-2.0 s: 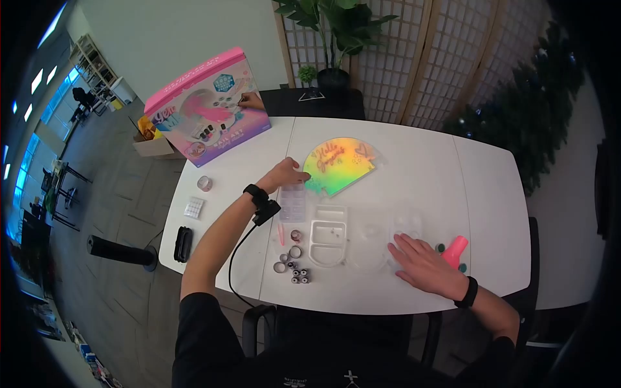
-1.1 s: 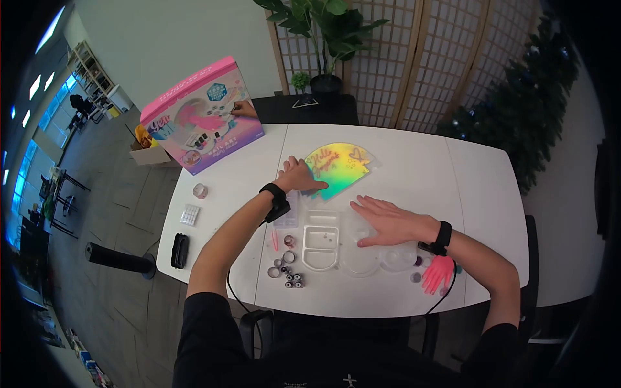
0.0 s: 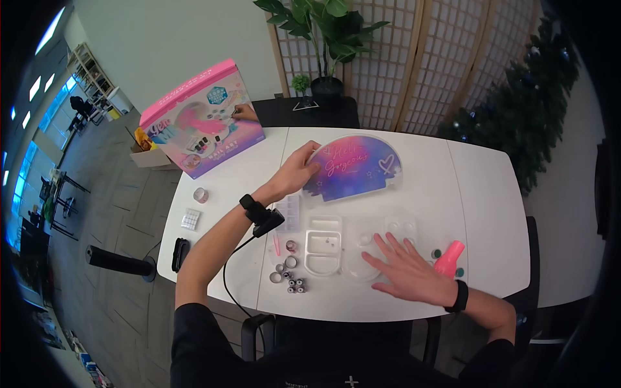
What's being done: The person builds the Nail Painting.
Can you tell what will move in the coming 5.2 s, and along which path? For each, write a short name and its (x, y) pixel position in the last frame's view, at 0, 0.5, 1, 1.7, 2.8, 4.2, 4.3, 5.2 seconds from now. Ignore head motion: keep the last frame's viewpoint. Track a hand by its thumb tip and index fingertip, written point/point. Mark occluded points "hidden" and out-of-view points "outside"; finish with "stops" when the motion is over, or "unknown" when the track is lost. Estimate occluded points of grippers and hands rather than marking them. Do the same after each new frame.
holographic semicircular backdrop panel: (353, 168) (368, 184) (371, 191) (372, 199) (371, 205) (365, 205) stops
pink nail sticks: (277, 244) (277, 244) (277, 244) (277, 244) (277, 244) (287, 227) (301, 224) (324, 229)
left hand: (320, 165)/(324, 156) (332, 181)/(337, 171) (336, 184)/(341, 176) (339, 192)/(349, 182) (326, 206)/(343, 196) (285, 221)/(281, 219) (294, 218)/(295, 216) (315, 222)/(307, 220)
right hand: (375, 284)/(368, 252) (368, 293)/(362, 267) stops

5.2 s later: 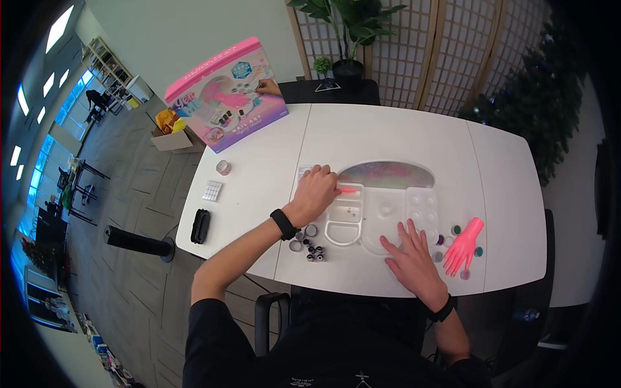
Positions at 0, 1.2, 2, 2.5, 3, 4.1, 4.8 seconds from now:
clear tray of fake nails: (305, 173) (313, 176) (308, 171) (341, 180) (346, 182) stops
left hand: (337, 191)/(329, 188) (323, 188)/(305, 163) (301, 167)/(300, 152) (332, 176)/(329, 164) (336, 178)/(333, 169) (316, 197)/(316, 185) (277, 230)/(283, 228)

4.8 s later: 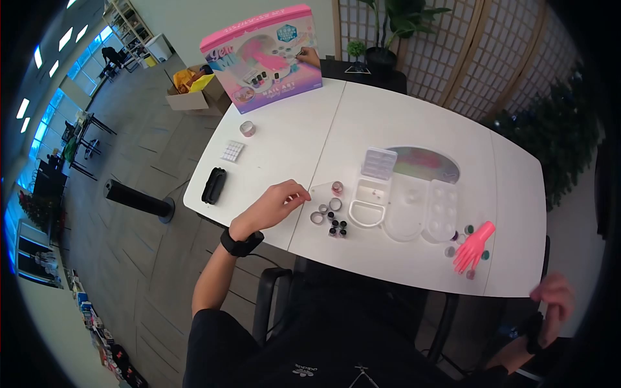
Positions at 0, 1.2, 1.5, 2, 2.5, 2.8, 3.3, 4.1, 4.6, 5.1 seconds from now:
blue patterned nail foil roll: (335, 205) (335, 205) (335, 205) (335, 204) (346, 197) (392, 239) (401, 245) (396, 242) (398, 243) (400, 246)
left hand: (304, 198)/(308, 198) (317, 197)/(324, 195) (320, 197)/(327, 195) (330, 200)/(324, 197) (337, 194)/(337, 189) (384, 238)/(386, 230) (385, 245)/(399, 236) (387, 242)/(391, 234) (391, 244)/(396, 244) (388, 246)/(401, 238)
right hand: (543, 314)/(532, 298) (431, 323)/(418, 301) (443, 328)/(437, 312) (392, 312)/(388, 293) (412, 254)/(402, 247) (404, 242)/(390, 240) (401, 251)/(396, 254) (400, 258)/(400, 250) (394, 255)/(401, 250) (395, 252)/(404, 253)

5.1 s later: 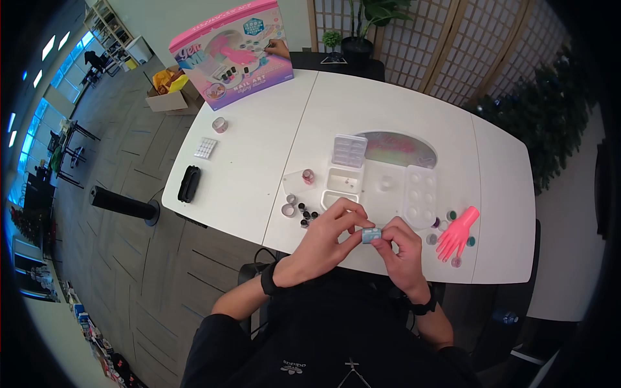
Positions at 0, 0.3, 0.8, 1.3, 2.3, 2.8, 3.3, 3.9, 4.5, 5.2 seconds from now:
blue patterned nail foil roll: (372, 235) (374, 239) (369, 230) (356, 222) (342, 184) (332, 183) stops
pink patterned nail foil roll: (309, 177) (309, 177) (309, 177) (309, 177) (309, 177) (309, 177) (309, 177) (309, 175) (330, 198) (351, 214)
left hand: (359, 235)/(372, 227) (361, 238)/(372, 227) (355, 232)/(362, 222) (344, 223)/(351, 212) (317, 193)/(316, 185) (289, 189)/(293, 180) (294, 181)/(299, 172) (304, 181)/(305, 177) (323, 201)/(320, 200) (341, 225)/(344, 216)
right hand: (366, 241)/(377, 242) (373, 236)/(383, 245) (373, 237)/(377, 227) (359, 229)/(359, 215) (349, 187)/(349, 179) (341, 185)/(344, 180) (341, 184)/(341, 183) (346, 180)/(345, 177) (340, 222)/(337, 201) (347, 221)/(349, 203)

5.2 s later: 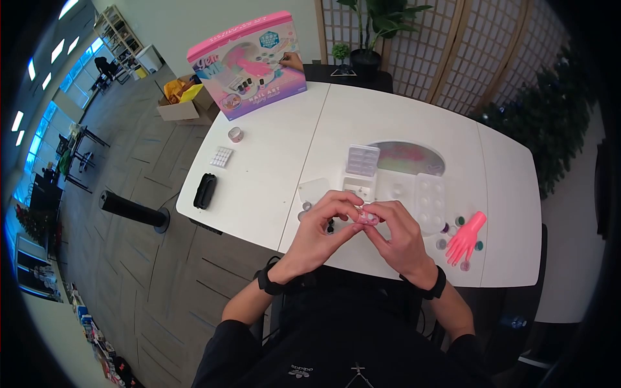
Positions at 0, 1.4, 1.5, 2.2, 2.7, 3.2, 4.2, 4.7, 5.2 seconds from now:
pink patterned nail foil roll: (367, 217) (365, 218) (365, 217) (358, 223) (362, 224) (367, 220) (368, 223) (369, 218) (358, 194)
left hand: (358, 228)/(361, 220) (361, 225)/(365, 214) (361, 225)/(364, 213) (356, 219)/(351, 223) (359, 213)/(352, 227) (359, 226)/(362, 225) (360, 229)/(361, 225) (358, 222)/(361, 217) (351, 197)/(351, 192)
right hand: (363, 224)/(366, 206) (378, 222)/(367, 209) (377, 221)/(366, 207) (365, 231)/(355, 225) (356, 234)/(363, 212) (362, 225)/(368, 217) (363, 229)/(365, 217) (364, 225)/(366, 211) (358, 200)/(358, 192)

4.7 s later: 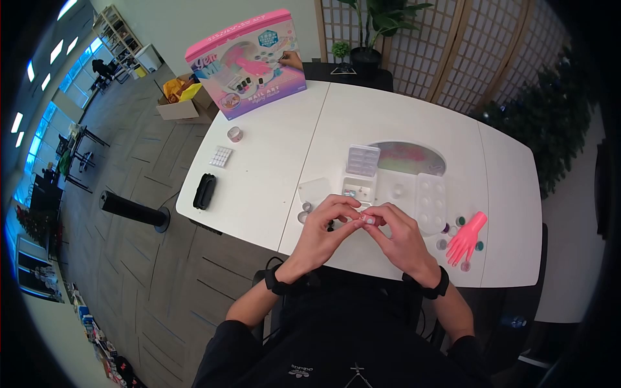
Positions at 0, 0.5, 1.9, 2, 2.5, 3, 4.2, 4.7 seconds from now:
pink patterned nail foil roll: (369, 219) (358, 195) (348, 187) stops
white patterned nail foil roll: (303, 217) hidden hidden hidden hidden hidden (303, 218) (332, 247)
left hand: (358, 224)/(361, 218) (351, 198)/(351, 193) (343, 204)/(347, 195) (342, 204)/(346, 196) (342, 205)/(347, 191) (334, 202)/(339, 187) (297, 227)/(301, 220) (314, 259)/(328, 252)
right hand: (365, 226)/(366, 212) (358, 201)/(359, 193) (360, 193)/(355, 185) (362, 192)/(357, 185) (360, 190)/(357, 186) (363, 191)/(360, 185) (370, 200)/(363, 189) (360, 249)/(346, 254)

